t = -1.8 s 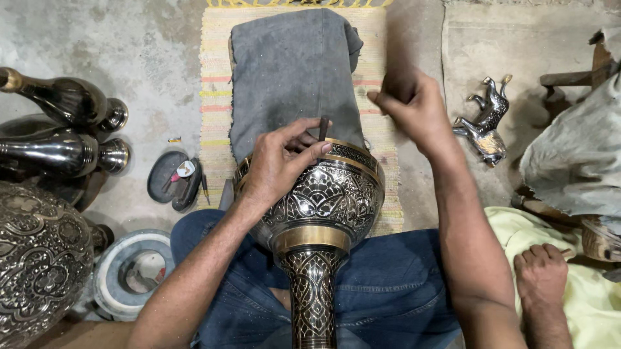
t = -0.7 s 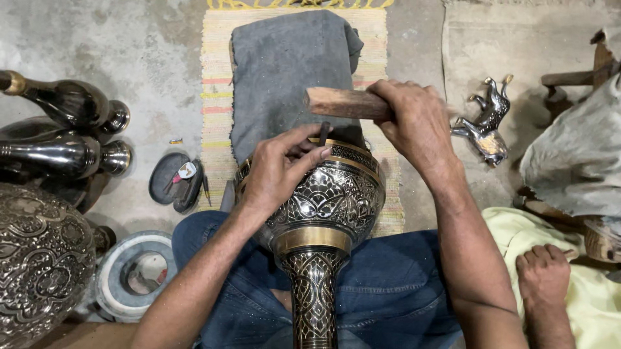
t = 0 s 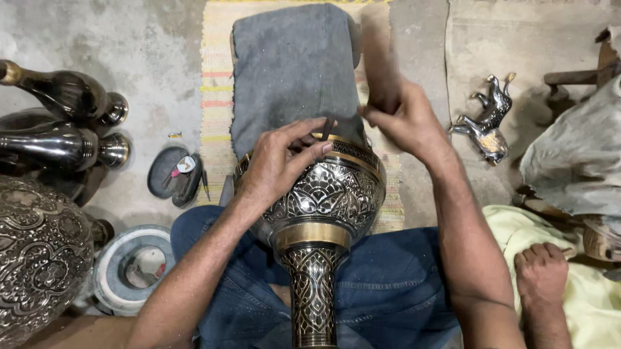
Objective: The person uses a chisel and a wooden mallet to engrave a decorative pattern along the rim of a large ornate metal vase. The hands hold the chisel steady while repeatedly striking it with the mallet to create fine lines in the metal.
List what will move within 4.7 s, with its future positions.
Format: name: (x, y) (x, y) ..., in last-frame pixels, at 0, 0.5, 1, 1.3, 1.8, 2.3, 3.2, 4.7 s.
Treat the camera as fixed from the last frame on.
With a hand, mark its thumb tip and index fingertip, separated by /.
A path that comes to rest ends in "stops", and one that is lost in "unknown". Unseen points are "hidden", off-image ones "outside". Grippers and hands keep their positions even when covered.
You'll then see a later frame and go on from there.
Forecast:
wooden mallet stick: (381, 68) (350, 101) (381, 72) (346, 115) (347, 115) (360, 87) (336, 110) (334, 111)
small metal chisel: (327, 130) (316, 132) (317, 132) (317, 135) (317, 137) (320, 133) (305, 134) (307, 136)
left hand: (325, 151)/(322, 127) (318, 150)/(313, 127) (319, 151)/(316, 128) (321, 151)/(314, 130) (320, 152)/(318, 128) (318, 151)/(318, 128) (310, 152)/(307, 137) (311, 152)/(305, 136)
right hand: (365, 123)/(365, 102) (369, 117)/(369, 97) (370, 119)/(379, 110) (369, 135)/(362, 108) (369, 128)/(362, 90) (358, 124)/(356, 93) (364, 122)/(351, 95) (361, 128)/(352, 103)

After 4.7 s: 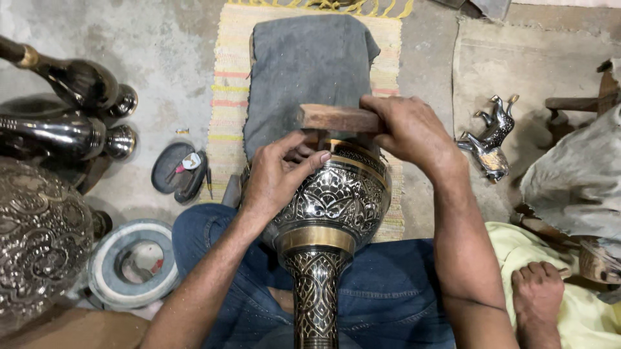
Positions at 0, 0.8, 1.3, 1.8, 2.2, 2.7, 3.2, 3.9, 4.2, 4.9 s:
wooden mallet stick: (347, 119) (360, 83) (359, 89) (366, 82) (349, 116) (369, 81) (363, 86) (354, 121) (361, 92) (346, 129)
right hand: (373, 138)/(366, 113) (364, 123)/(359, 98) (369, 128)/(362, 96) (370, 111)/(377, 95) (369, 131)/(364, 103) (364, 120)/(364, 86) (371, 130)/(365, 98) (381, 135)/(373, 104) (364, 138)/(362, 109) (382, 141)/(373, 110)

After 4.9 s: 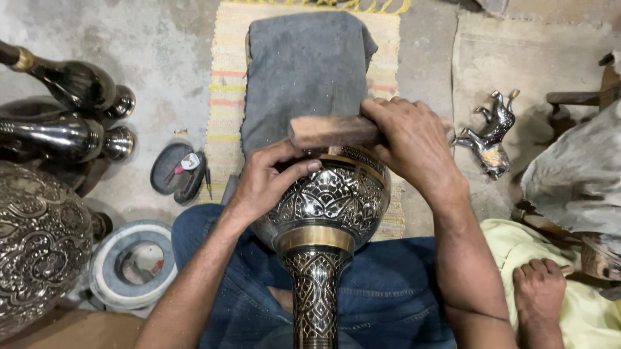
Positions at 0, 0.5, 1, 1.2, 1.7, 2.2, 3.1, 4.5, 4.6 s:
wooden mallet stick: (343, 131) (349, 106) (351, 110) (354, 112) (370, 107) (381, 89) (376, 82) (348, 117) (372, 82)
small metal chisel: (314, 153) (304, 128) (325, 133) (326, 132) (326, 133) (327, 134) (328, 132) (319, 137) (321, 133)
left hand: (315, 167)/(313, 154) (311, 142)/(311, 119) (326, 153)/(327, 132) (327, 152)/(325, 127) (326, 155)/(326, 130) (327, 155)/(324, 130) (328, 153)/(325, 126) (322, 155)/(319, 135) (320, 154)/(319, 131)
right hand: (380, 143)/(371, 111) (374, 130)/(367, 98) (372, 134)/(368, 106) (373, 131)/(373, 109) (374, 127)/(379, 107) (366, 124)/(370, 99) (368, 135)/(370, 109) (376, 133)/(371, 111) (361, 130)/(364, 100)

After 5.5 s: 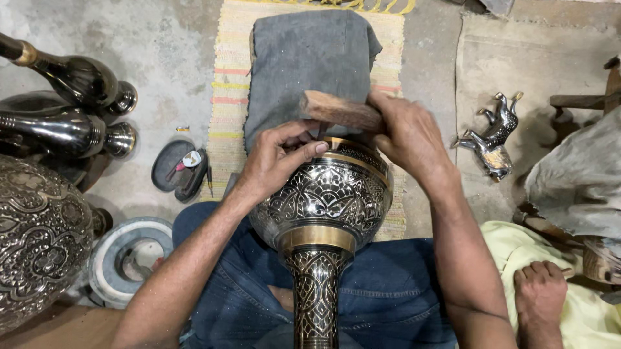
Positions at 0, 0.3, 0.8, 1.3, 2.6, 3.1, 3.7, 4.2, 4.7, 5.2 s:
wooden mallet stick: (347, 111) (356, 98) (358, 98) (393, 87) (369, 96) (350, 112) (349, 113) (355, 124) (368, 105) (365, 113)
small metal chisel: (321, 132) (323, 131) (318, 131) (318, 130) (320, 128) (318, 130) (320, 144) stops
left hand: (323, 149)/(323, 136) (324, 149)/(327, 125) (317, 151)/(318, 127) (320, 149)/(323, 126) (319, 147)/(320, 124) (318, 148)/(322, 124) (319, 164)/(316, 138) stops
right hand: (371, 131)/(371, 111) (366, 129)/(368, 100) (374, 124)/(374, 104) (382, 119)/(382, 114) (375, 127)/(371, 99) (373, 138)/(373, 108) (368, 133)/(368, 105) (376, 131)/(373, 114) (370, 129)/(378, 100) (390, 127)/(389, 104)

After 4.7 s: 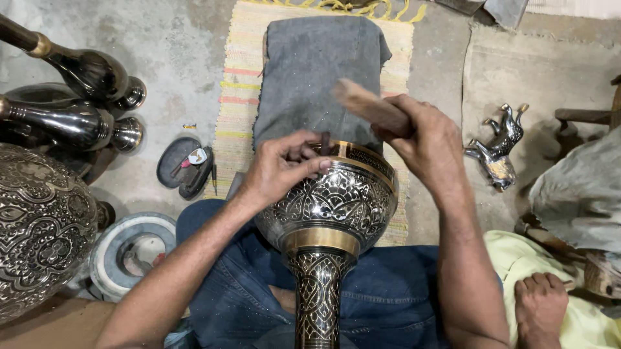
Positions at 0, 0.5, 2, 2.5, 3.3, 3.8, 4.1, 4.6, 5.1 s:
wooden mallet stick: (376, 110) (372, 118) (361, 136) (358, 135) (379, 113) (411, 91) (395, 97) (361, 115) (378, 111)
right hand: (377, 133)/(387, 105) (397, 132)/(397, 109) (385, 140)/(382, 121) (382, 138)/(382, 121) (387, 146)/(391, 131) (384, 125)/(396, 117) (382, 139)/(386, 123) (390, 151)/(378, 128) (399, 127)/(404, 104)

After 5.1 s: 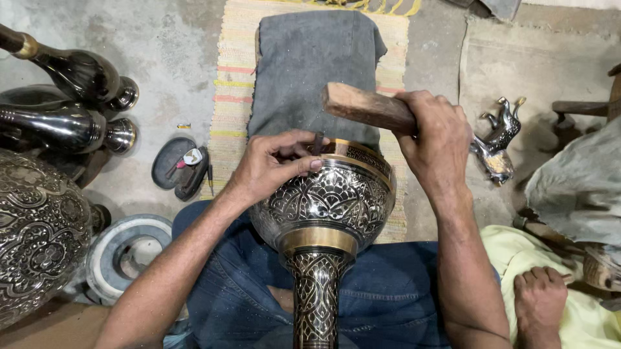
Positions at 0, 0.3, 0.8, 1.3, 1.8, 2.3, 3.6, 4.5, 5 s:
wooden mallet stick: (375, 109) (363, 133) (380, 104) (354, 133) (355, 131) (381, 106) (361, 126) (371, 108) (357, 112)
left hand: (315, 165)/(317, 140) (316, 164)/(317, 139) (319, 159)/(321, 133) (318, 161)/(320, 145) (319, 163)/(320, 138) (313, 159)/(316, 136) (319, 155)/(324, 128) (316, 153)/(321, 130) (317, 156)/(322, 136)
right hand: (396, 125)/(401, 101) (387, 140)/(391, 130) (384, 137)/(385, 116) (382, 145)/(384, 128) (389, 143)/(385, 123) (388, 129)/(392, 114) (393, 141)/(388, 108) (391, 140)/(391, 107) (385, 149)/(381, 123)

